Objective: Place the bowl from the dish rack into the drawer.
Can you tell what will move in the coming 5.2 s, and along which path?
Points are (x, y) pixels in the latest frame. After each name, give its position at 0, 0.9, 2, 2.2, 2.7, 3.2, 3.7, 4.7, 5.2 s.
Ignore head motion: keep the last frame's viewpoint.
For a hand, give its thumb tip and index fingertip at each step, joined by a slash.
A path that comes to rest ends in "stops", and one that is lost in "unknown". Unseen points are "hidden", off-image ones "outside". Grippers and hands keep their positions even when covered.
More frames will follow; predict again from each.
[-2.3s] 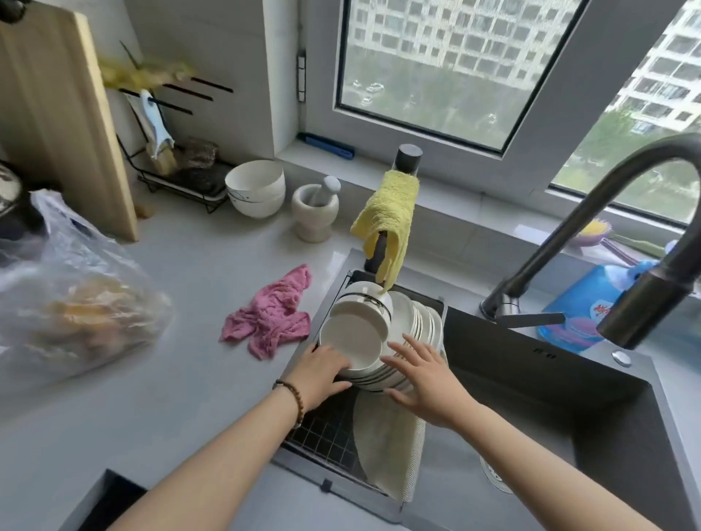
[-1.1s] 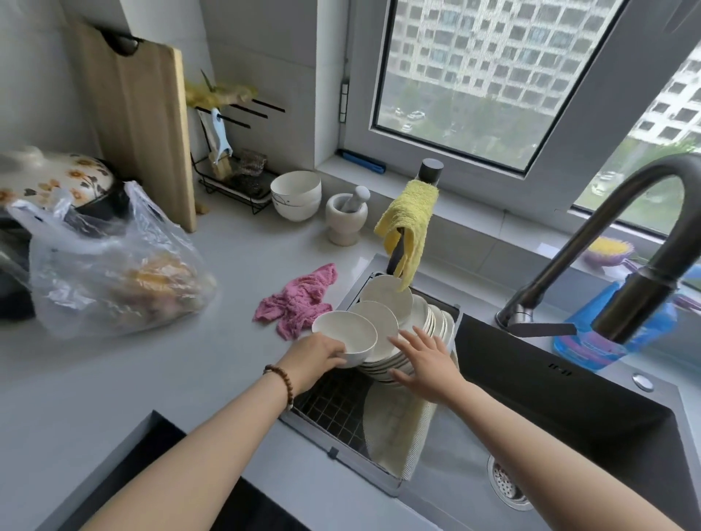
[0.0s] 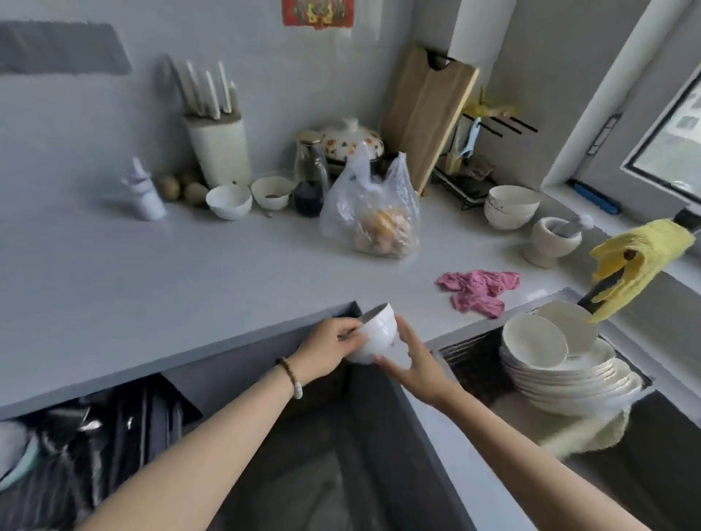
small white bowl: (373, 333) outside outside outside outside outside outside outside outside
left hand: (368, 337)/(370, 341) outside outside outside outside outside outside outside outside
right hand: (371, 358)/(389, 315) outside outside outside outside outside outside outside outside

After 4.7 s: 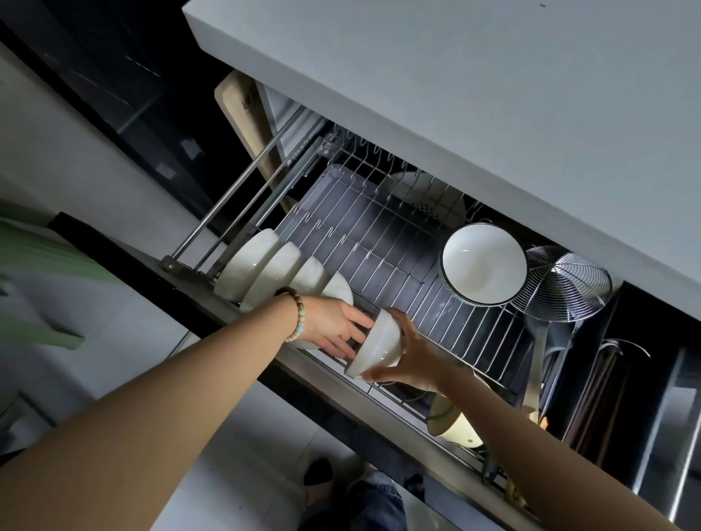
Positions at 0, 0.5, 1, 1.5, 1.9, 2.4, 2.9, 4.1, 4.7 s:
small white bowl: (376, 345) (365, 340) (367, 334) stops
left hand: (348, 340)/(375, 331) (342, 336)/(366, 326) (469, 363)/(461, 317) unknown
right hand: (362, 381)/(380, 309) (354, 370)/(375, 303) (575, 414)/(595, 359) unknown

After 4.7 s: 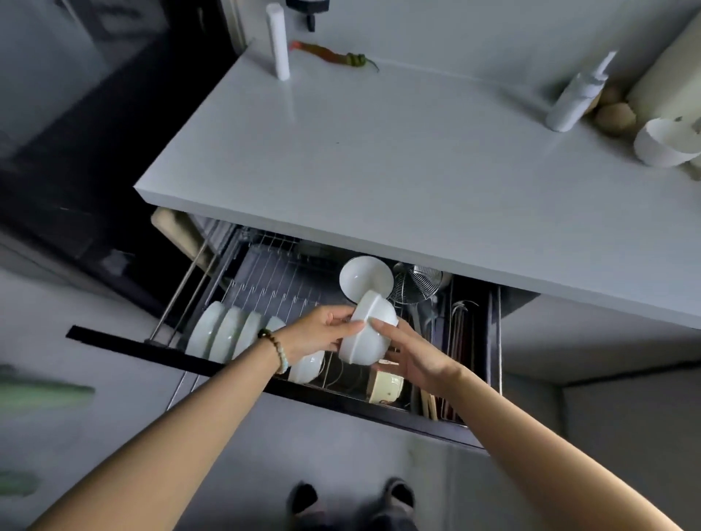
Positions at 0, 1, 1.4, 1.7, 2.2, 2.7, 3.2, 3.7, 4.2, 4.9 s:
small white bowl: (368, 328) (356, 356) (350, 363) (347, 364) (342, 378) stops
left hand: (363, 325)/(372, 315) (352, 355)/(352, 354) (349, 364)/(341, 363) (347, 367)/(338, 363) (391, 335)/(386, 320) outside outside outside outside outside
right hand: (371, 324)/(367, 317) (375, 354)/(373, 346) (373, 357)/(369, 353) (370, 362)/(364, 357) (428, 361)/(431, 335) outside outside outside outside outside

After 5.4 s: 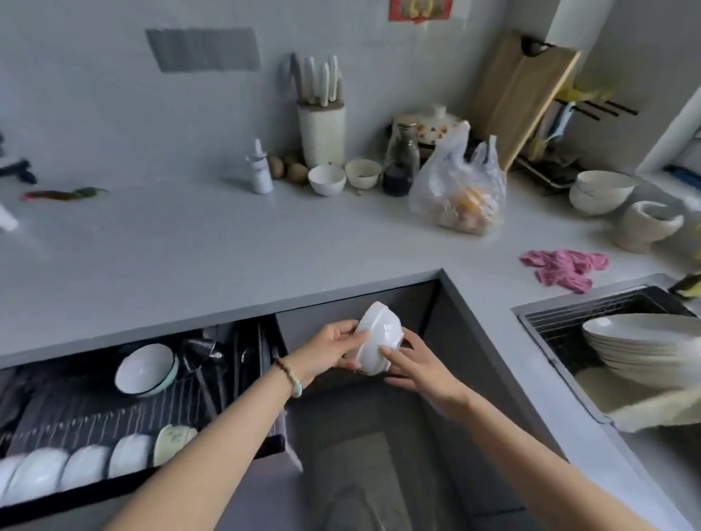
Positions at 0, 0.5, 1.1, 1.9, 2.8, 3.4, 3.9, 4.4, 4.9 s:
small white bowl: (130, 455) (130, 455) (130, 455) (130, 455) (130, 455) (130, 455) (130, 455) (123, 461) (119, 465)
small white bowl: (378, 338) (106, 418) (112, 446) (118, 445) (113, 445) (129, 442) (133, 443) (143, 432) (139, 444)
left hand: (368, 333)/(378, 331) (86, 412)/(108, 402) (93, 443)/(108, 436) (99, 441)/(113, 435) (96, 441)/(111, 435) (111, 439)/(121, 433) (116, 442)/(131, 434) (128, 446)/(128, 457) (110, 463)/(113, 471)
right hand: (378, 350)/(387, 328) (95, 420)/(117, 411) (138, 420)/(152, 423) (148, 438)/(155, 432) (109, 463)/(138, 411) (97, 422)/(137, 428) (105, 423)/(130, 422) (107, 418)/(140, 404) (96, 435)/(137, 422)

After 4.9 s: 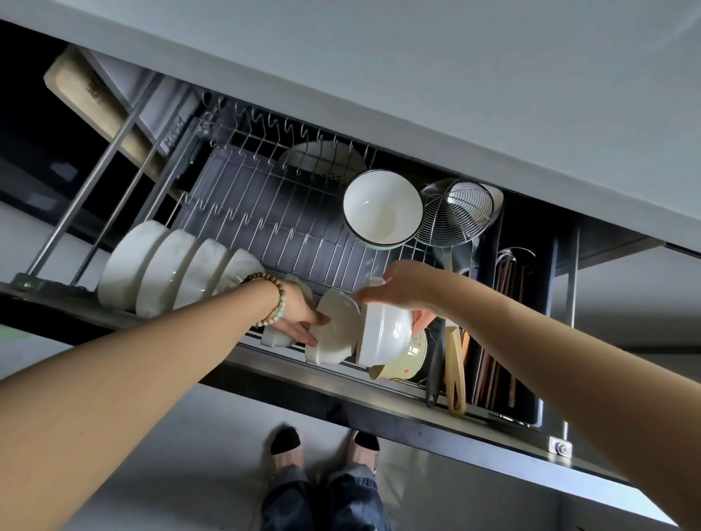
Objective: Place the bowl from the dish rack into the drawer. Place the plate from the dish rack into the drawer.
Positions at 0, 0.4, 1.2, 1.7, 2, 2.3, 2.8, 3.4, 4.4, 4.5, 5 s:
small white bowl: (384, 328) (373, 321) (368, 333) (349, 329) (351, 328) (353, 329) (342, 328) (349, 329) hidden hidden hidden
left hand: (330, 322)/(319, 325) (331, 326)/(316, 321) (349, 329)/(318, 318) (339, 336)/(323, 326) (350, 319)/(319, 313) (342, 312)/(340, 317) (338, 301)/(330, 317) (333, 301)/(323, 304) outside outside outside
right hand: (349, 292)/(382, 291) (346, 280)/(370, 277) (338, 296)/(362, 282) (332, 318)/(342, 288) (348, 354)/(348, 285) (345, 352)/(349, 282) (335, 357)/(343, 284) (350, 345)/(357, 272) unknown

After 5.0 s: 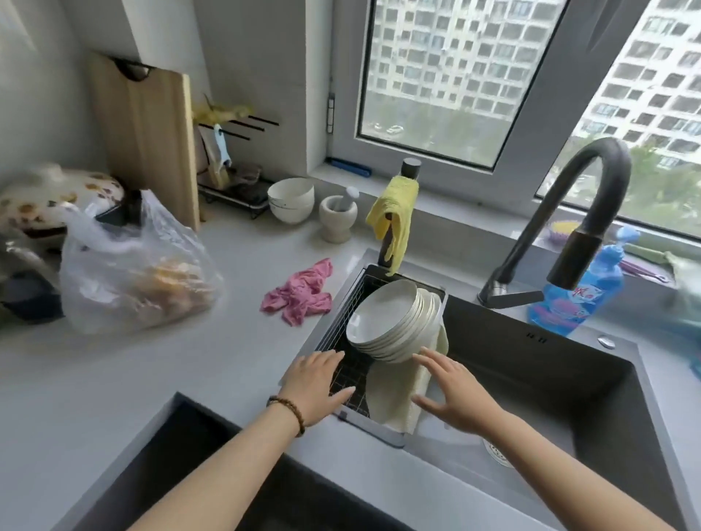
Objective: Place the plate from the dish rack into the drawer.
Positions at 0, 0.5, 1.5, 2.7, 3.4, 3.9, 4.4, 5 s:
left hand: (355, 384)/(344, 347) (392, 337)/(394, 341) (396, 305)/(388, 324) unknown
right hand: (409, 396)/(410, 352) (406, 355)/(411, 319) (394, 333)/(414, 300) unknown

